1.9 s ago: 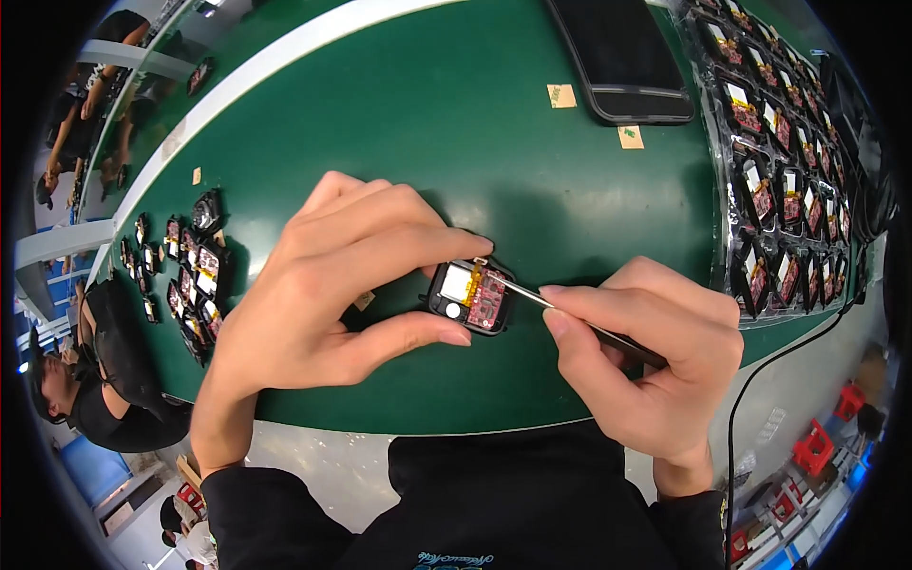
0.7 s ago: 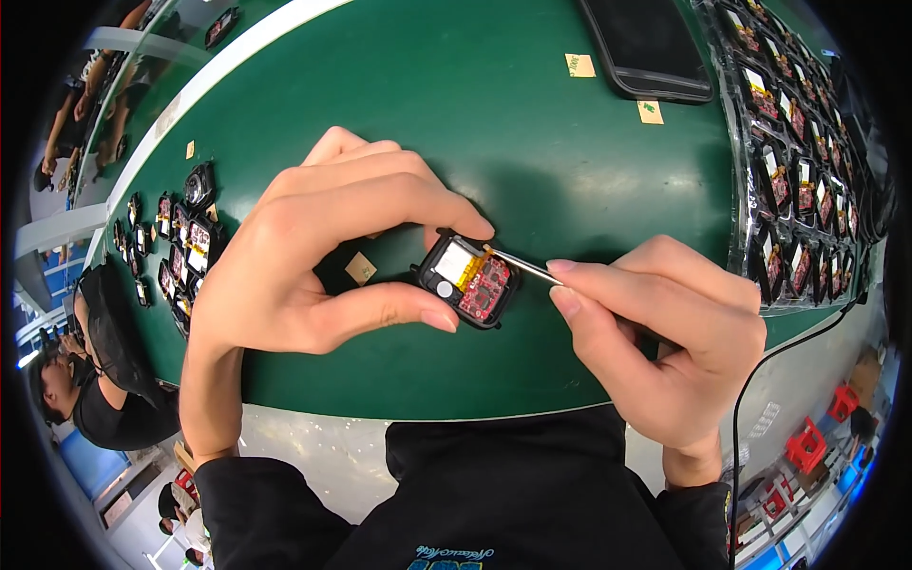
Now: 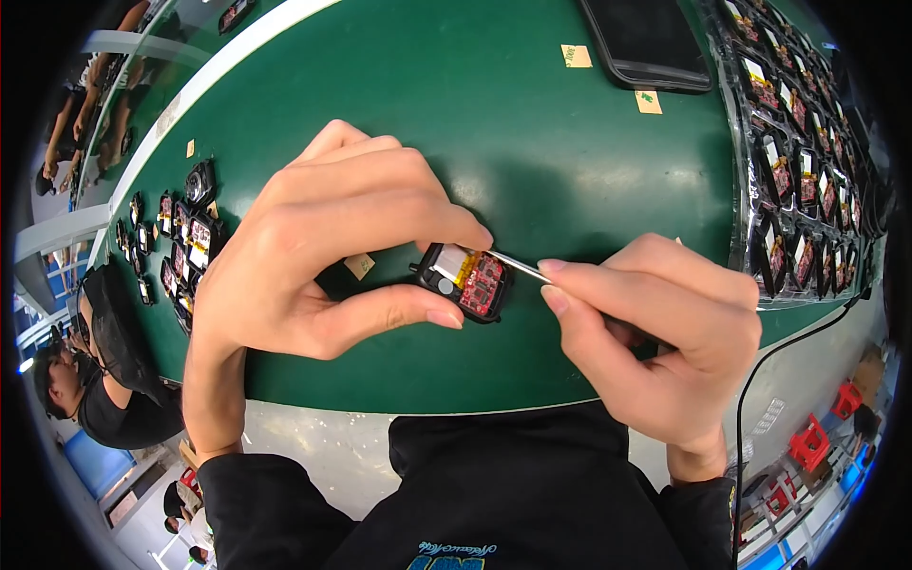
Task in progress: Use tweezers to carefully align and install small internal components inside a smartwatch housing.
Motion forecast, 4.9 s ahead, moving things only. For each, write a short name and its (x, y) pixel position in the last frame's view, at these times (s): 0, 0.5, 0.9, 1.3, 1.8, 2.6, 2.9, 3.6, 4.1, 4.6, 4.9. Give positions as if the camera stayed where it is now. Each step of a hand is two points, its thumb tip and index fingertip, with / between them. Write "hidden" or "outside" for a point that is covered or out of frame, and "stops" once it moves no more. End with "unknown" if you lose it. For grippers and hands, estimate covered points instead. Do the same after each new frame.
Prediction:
metal tweezers: (570, 288) (570, 330) (588, 329) (595, 321) (590, 316) (560, 293) (553, 286) (549, 292) (549, 293) (545, 294) (539, 299)
open smartwatch housing: (465, 279) (476, 181) (494, 53) stops
open smartwatch housing: (237, 13) (237, 13) (278, 34) (376, 97) (414, 207) (464, 281) (463, 278) (448, 293) (448, 293) (446, 295) (441, 298)
left hand: (450, 344)/(460, 239) (451, 221)/(489, 126) (311, 0)/outside (368, 143)/(406, 38) (406, 260)/(415, 159) (453, 342)/(459, 222) (454, 344)/(451, 221) (423, 366)/(441, 239) (428, 373)/(441, 246) (428, 380)/(441, 247) (425, 379)/(434, 251)
right hand: (573, 291)/(557, 263) (557, 327)/(546, 304) (561, 324)/(558, 298) (567, 319)/(566, 291) (567, 308)/(567, 280) (561, 289)/(547, 266) (563, 292)/(548, 260) (562, 296)/(540, 273) (563, 297)/(543, 271) (565, 298)/(541, 275) (563, 304)/(538, 276)

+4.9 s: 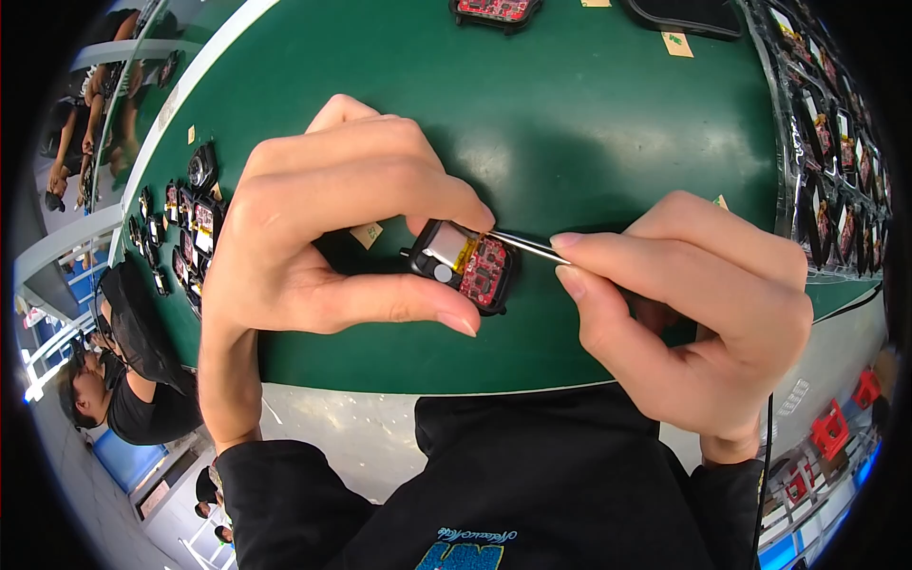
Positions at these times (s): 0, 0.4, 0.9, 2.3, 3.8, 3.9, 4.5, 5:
metal tweezers: (576, 264) (578, 263) (653, 284) (657, 271) (591, 269) (594, 269) (577, 269) (574, 273)
open smartwatch housing: (465, 265) (468, 261) (511, 230) (452, 39) stops
open smartwatch housing: (170, 66) (170, 66) (170, 66) (350, 221) (473, 267) (474, 266) (466, 278) (463, 285)
left hand: (450, 358)/(456, 213) (456, 352)/(457, 210) (501, 268)/(524, 175) (431, 256)/(374, 127) (474, 341)/(468, 205) (474, 339)/(465, 204) (456, 354)/(447, 214) (456, 363)/(451, 226)
right hand: (602, 270)/(575, 237) (597, 269)/(574, 245) (636, 281)/(634, 248) (630, 265)/(631, 225) (590, 262)/(575, 240) (593, 262)/(578, 239) (586, 271)/(570, 244) (585, 276)/(563, 254)

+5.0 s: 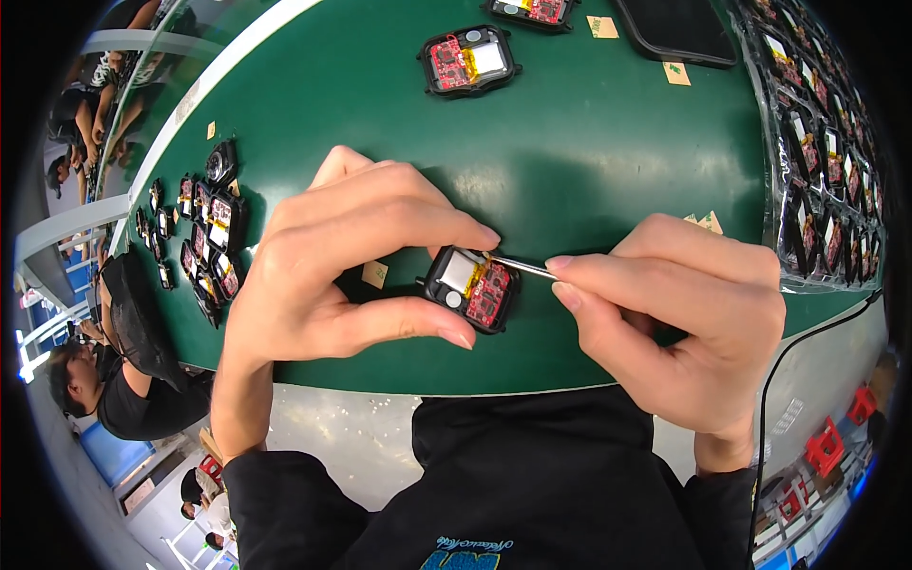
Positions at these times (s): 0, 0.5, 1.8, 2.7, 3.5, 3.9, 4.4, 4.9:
metal tweezers: (573, 281) (572, 285) (634, 292) (576, 289) (568, 293) (567, 298) (559, 300) (556, 304)
open smartwatch housing: (472, 288) (476, 284) (456, 28) stops
open smartwatch housing: hidden hidden (446, 302) (477, 299) (463, 311) (465, 314) (467, 313) (471, 310)
left hand: (460, 364)/(460, 235) (462, 354)/(460, 237) (454, 321)/(454, 232) (479, 357)/(464, 243) (462, 376)/(457, 255) (465, 381)/(454, 259) (465, 388)/(448, 266) (463, 392)/(446, 265)
right hand: (582, 285)/(563, 263) (586, 287)/(565, 269) (617, 289)/(609, 255) (587, 292)/(566, 269) (584, 293)/(558, 269) (584, 299)/(558, 281) (582, 296)/(554, 279) (583, 304)/(558, 289)

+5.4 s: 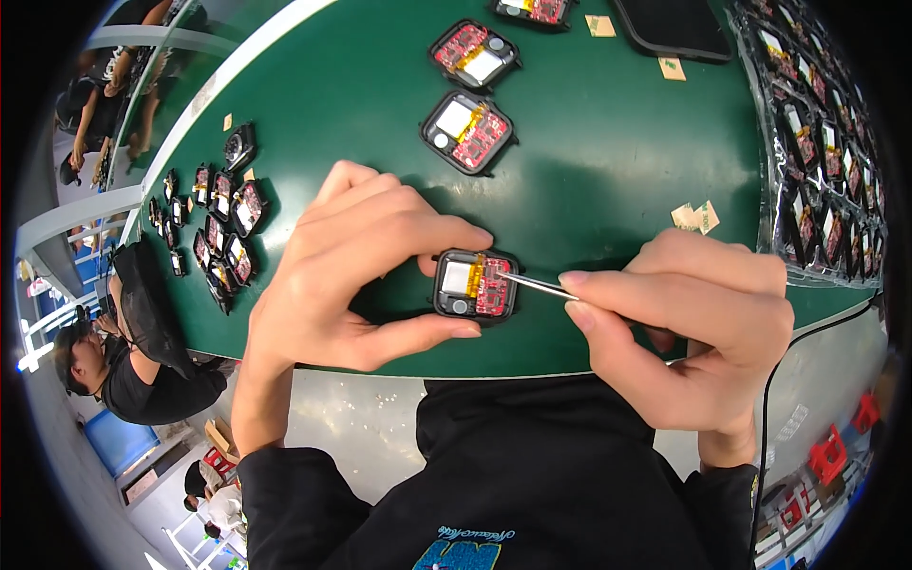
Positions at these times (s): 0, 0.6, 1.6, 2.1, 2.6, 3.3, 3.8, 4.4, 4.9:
metal tweezers: (584, 299) (625, 296) (612, 295) (608, 292) (585, 280) (570, 272) (573, 281) (570, 289) (612, 299)
open smartwatch housing: (476, 285) (466, 123) stops
open smartwatch housing: (239, 145) hidden (450, 242) (463, 252) (487, 282) (485, 278) (476, 287) (477, 293) (477, 270)
left hand: (462, 335)/(464, 241) (351, 132)/(341, 66) (415, 278)/(409, 208) (451, 308)/(443, 207) (474, 339)/(471, 224) (471, 341)/(464, 225) (462, 361)/(463, 237) (465, 355)/(467, 248) (478, 317)/(485, 221)
right hand: (600, 301)/(577, 275) (606, 290)/(600, 264) (594, 288)/(589, 258) (595, 287)/(586, 258) (587, 280)/(569, 258) (584, 276)/(563, 252) (587, 283)/(562, 263) (582, 289)/(557, 270) (603, 302)/(587, 272)

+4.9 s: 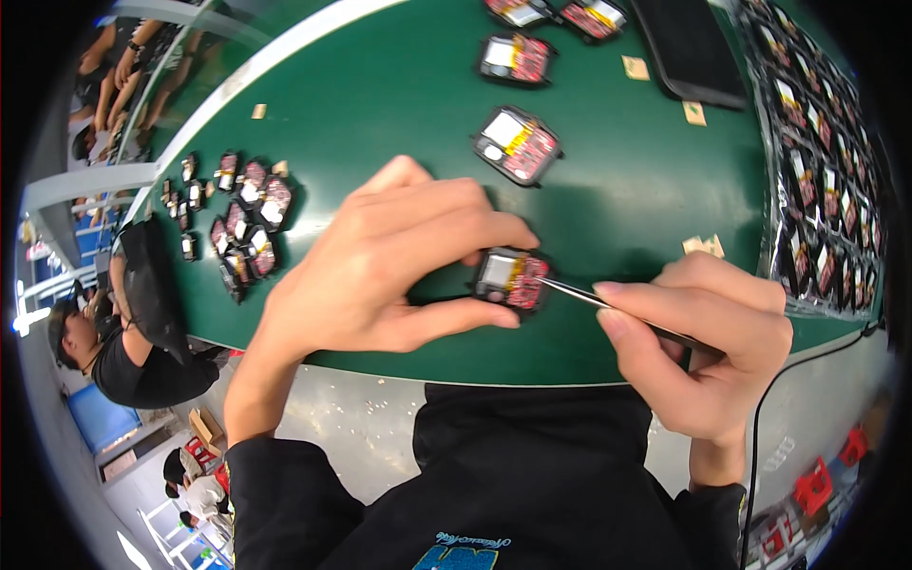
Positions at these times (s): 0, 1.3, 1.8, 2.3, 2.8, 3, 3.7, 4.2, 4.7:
metal tweezers: (630, 315) (626, 308) (596, 309) (592, 306) (586, 307) (587, 304) (589, 309) (583, 310) (584, 315)
open smartwatch housing: (512, 279) (486, 136) stops
open smartwatch housing: (275, 202) (490, 290) (511, 305) (511, 305) (509, 301) (502, 305) (504, 314) stops
left hand: (502, 324)/(521, 235) (482, 334)/(483, 239) (499, 356)/(503, 254) (499, 357)/(499, 252) (498, 356)/(492, 255) (487, 364)/(489, 257) (489, 369)/(488, 272) stops
right hand: (620, 317)/(612, 288) (616, 304)/(610, 279) (602, 308)/(586, 289) (597, 305)/(582, 288) (593, 302)/(578, 285) (594, 304)/(579, 287) (603, 310)/(583, 298) (601, 316)/(580, 300) (601, 318)/(580, 303)

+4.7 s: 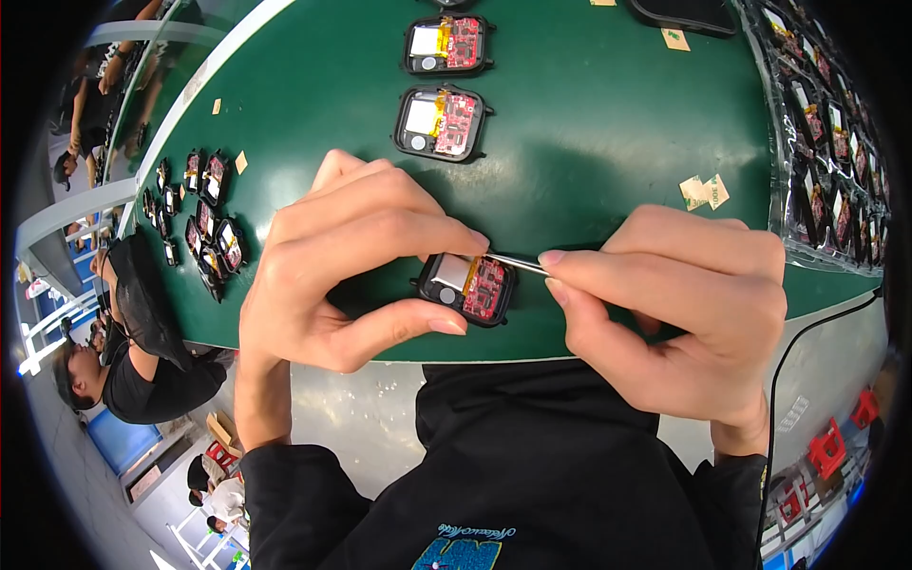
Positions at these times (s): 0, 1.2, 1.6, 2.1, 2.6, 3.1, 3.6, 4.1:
metal tweezers: (567, 276) (602, 288) (589, 287) (597, 282) (603, 285) (582, 281) (565, 278) (567, 287)
open smartwatch housing: (466, 286) (484, 168) stops
open smartwatch housing: (214, 177) (214, 177) (285, 193) (426, 270) (490, 284) (481, 284) (473, 290) (466, 302)
left hand: (461, 351)/(451, 241) (352, 172)/(335, 99) (301, 222)/(273, 168) (428, 316)/(401, 221) (486, 346)/(474, 228) (483, 350)/(461, 230) (470, 361)/(452, 238) (460, 375)/(453, 250)

